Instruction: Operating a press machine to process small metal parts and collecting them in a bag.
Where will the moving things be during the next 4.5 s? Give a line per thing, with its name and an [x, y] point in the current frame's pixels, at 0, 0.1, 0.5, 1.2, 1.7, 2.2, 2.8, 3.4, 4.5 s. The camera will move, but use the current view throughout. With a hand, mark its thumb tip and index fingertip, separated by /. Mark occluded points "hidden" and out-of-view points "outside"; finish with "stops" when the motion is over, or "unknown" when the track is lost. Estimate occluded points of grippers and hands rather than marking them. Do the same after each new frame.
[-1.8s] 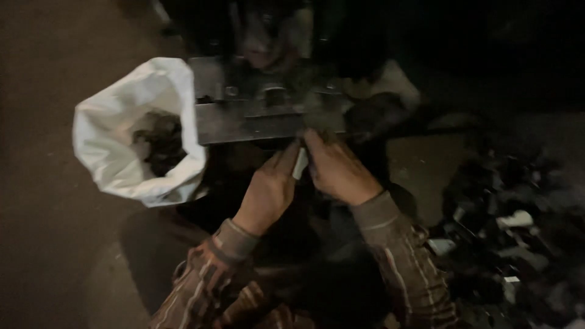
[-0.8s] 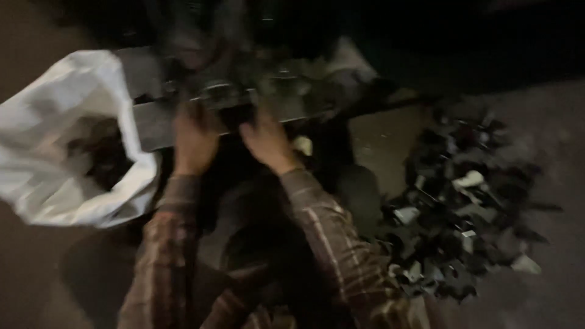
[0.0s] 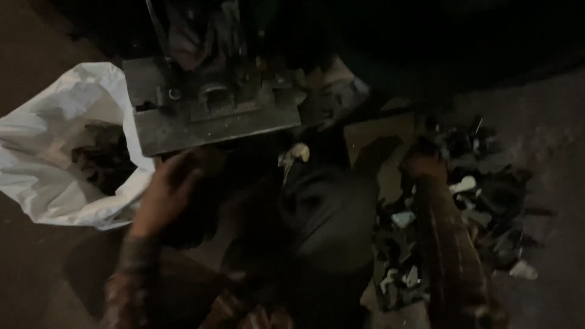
U-shaped metal plate: hidden hidden [372, 151] [226, 114] [225, 107] [227, 108] [86, 147] hidden hidden
left hand: [198, 174]/[192, 153] [210, 178]/[209, 160] [251, 194]/[244, 159] [214, 149]/[198, 120] [211, 131]/[186, 99] [212, 131]/[189, 103] [85, 167]/[63, 145] [200, 213]/[194, 188] [195, 150]/[186, 134]
right hand: [408, 172]/[416, 164] [401, 175]/[410, 170] [372, 142]/[374, 140] [243, 140]/[258, 114] [245, 129]/[254, 119] [241, 129]/[256, 108] [409, 181]/[409, 167] [388, 200]/[390, 196] [264, 168]/[264, 143]

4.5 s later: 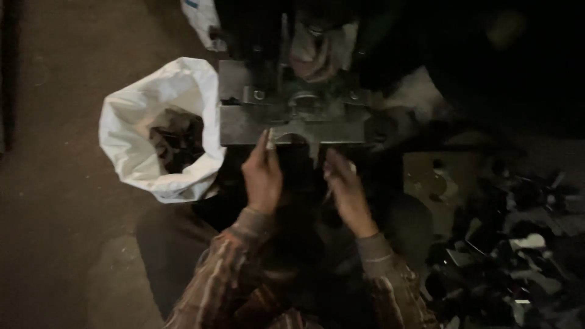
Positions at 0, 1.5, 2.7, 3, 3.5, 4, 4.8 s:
U-shaped metal plate: [295, 133] [174, 133] hidden hidden hidden hidden hidden
U-shaped metal plate: hidden hidden [297, 100] [295, 102] [148, 123] hidden hidden
left hand: [272, 144]/[266, 128] [197, 143]/[194, 128] [281, 123]/[268, 95] [280, 119]/[264, 91] [141, 148]/[140, 160] [251, 174]/[250, 153] [273, 123]/[259, 106]
right hand: [331, 173]/[333, 150] [450, 189]/[456, 169] [314, 131]/[325, 110] [315, 128]/[322, 102] [457, 200]/[461, 191] [473, 229]/[480, 236] [300, 146]/[316, 130]

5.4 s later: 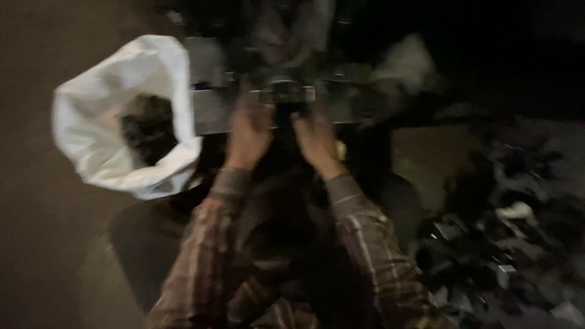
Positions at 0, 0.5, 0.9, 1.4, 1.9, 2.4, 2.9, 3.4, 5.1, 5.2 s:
U-shaped metal plate: hidden hidden hidden [318, 121] [292, 93] [283, 88] hidden hidden hidden hidden
left hand: [265, 109]/[252, 87] [131, 145]/[128, 151] [269, 171]/[266, 153] [308, 170]/[293, 135] [273, 123]/[259, 86] [264, 107]/[244, 75] [158, 131]/[149, 116] [253, 168]/[249, 142] unknown
right hand: [296, 115]/[306, 95] [479, 186]/[490, 173] [485, 163]/[484, 160] [314, 156]/[306, 142] [309, 120]/[325, 105] [297, 108]/[311, 90] [515, 187]/[520, 184] [520, 173]/[519, 165] [451, 211]/[454, 203] [442, 216]/[448, 207]

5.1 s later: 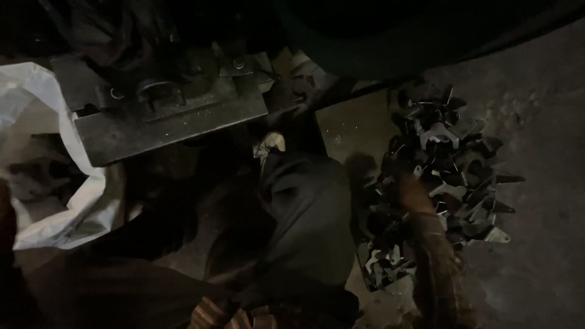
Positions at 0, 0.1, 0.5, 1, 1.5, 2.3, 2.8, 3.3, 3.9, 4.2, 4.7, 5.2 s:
U-shaped metal plate: hidden hidden [379, 148] [218, 137] [181, 110] [27, 175] hidden hidden hidden hidden hidden hidden
U-shaped metal plate: hidden hidden hidden hidden hidden hidden [236, 128] [183, 106] [30, 163] hidden hidden hidden
right hand: [380, 183]/[382, 174] [377, 189]/[381, 179] [382, 159]/[386, 148] [230, 147]/[241, 126] [207, 134]/[219, 108] [347, 167]/[341, 154] [278, 134]/[285, 120] [215, 135]/[222, 126] [304, 195]/[296, 173] [400, 166]/[405, 154] [417, 148]/[432, 141] [370, 159]/[362, 142]

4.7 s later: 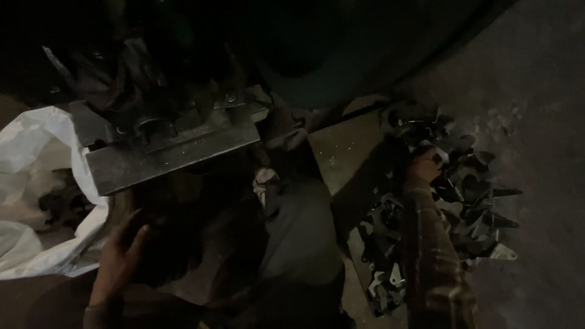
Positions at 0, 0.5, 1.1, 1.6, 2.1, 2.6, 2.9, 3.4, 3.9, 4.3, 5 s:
U-shaped metal plate: hidden [325, 175] [177, 152] [167, 129] [32, 196] hidden hidden hidden hidden hidden hidden
U-shaped metal plate: hidden hidden hidden hidden hidden hidden hidden [365, 188] [254, 153] [166, 142] [46, 174]
U-shaped metal plate: [438, 154] [438, 154] [438, 154] [438, 154] [438, 154] [397, 168] [373, 175] [365, 169] stops
left hand: [145, 228]/[140, 211] [244, 222]/[232, 185] [172, 186]/[147, 158] [158, 160]/[122, 126] [29, 215]/[30, 214] [138, 212]/[129, 192] [184, 219]/[187, 196] [190, 229]/[192, 204] [229, 224]/[202, 180] [156, 166]/[132, 148] [56, 188]/[61, 182]
right hand: [406, 161]/[420, 154] [344, 174]/[336, 158] [196, 180]/[212, 153] [193, 155]/[207, 135] [361, 153]/[362, 147] [416, 157]/[412, 168] [390, 187]/[390, 178] [380, 192]/[375, 184] [298, 173]/[296, 154] [204, 154]/[209, 141] [261, 149]/[264, 134]

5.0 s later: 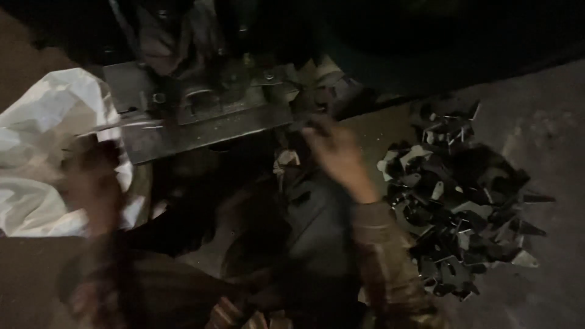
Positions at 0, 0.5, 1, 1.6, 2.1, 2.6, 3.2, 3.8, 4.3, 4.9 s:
U-shaped metal plate: [402, 157] [402, 157] [410, 162] [203, 125] [212, 108] [48, 172] hidden hidden hidden hidden
U-shaped metal plate: hidden hidden hidden hidden hidden hidden [361, 140] [204, 113] [182, 120] hidden
left hand: [105, 153]/[109, 148] [139, 188]/[126, 171] [219, 193]/[216, 171] [202, 144]/[185, 125] [208, 128]/[181, 105] [56, 177]/[32, 172] [233, 188]/[216, 152] [185, 138]/[163, 111] [169, 140]/[164, 134] [113, 177]/[102, 160]
right hand: [306, 130]/[308, 115] [387, 181]/[393, 175] [393, 186]/[399, 187] [246, 128]/[244, 124] [251, 119]/[258, 139] [389, 146]/[406, 137] [369, 148]/[373, 120] [223, 143]/[235, 116] [225, 147]/[230, 134] [403, 159]/[409, 160]

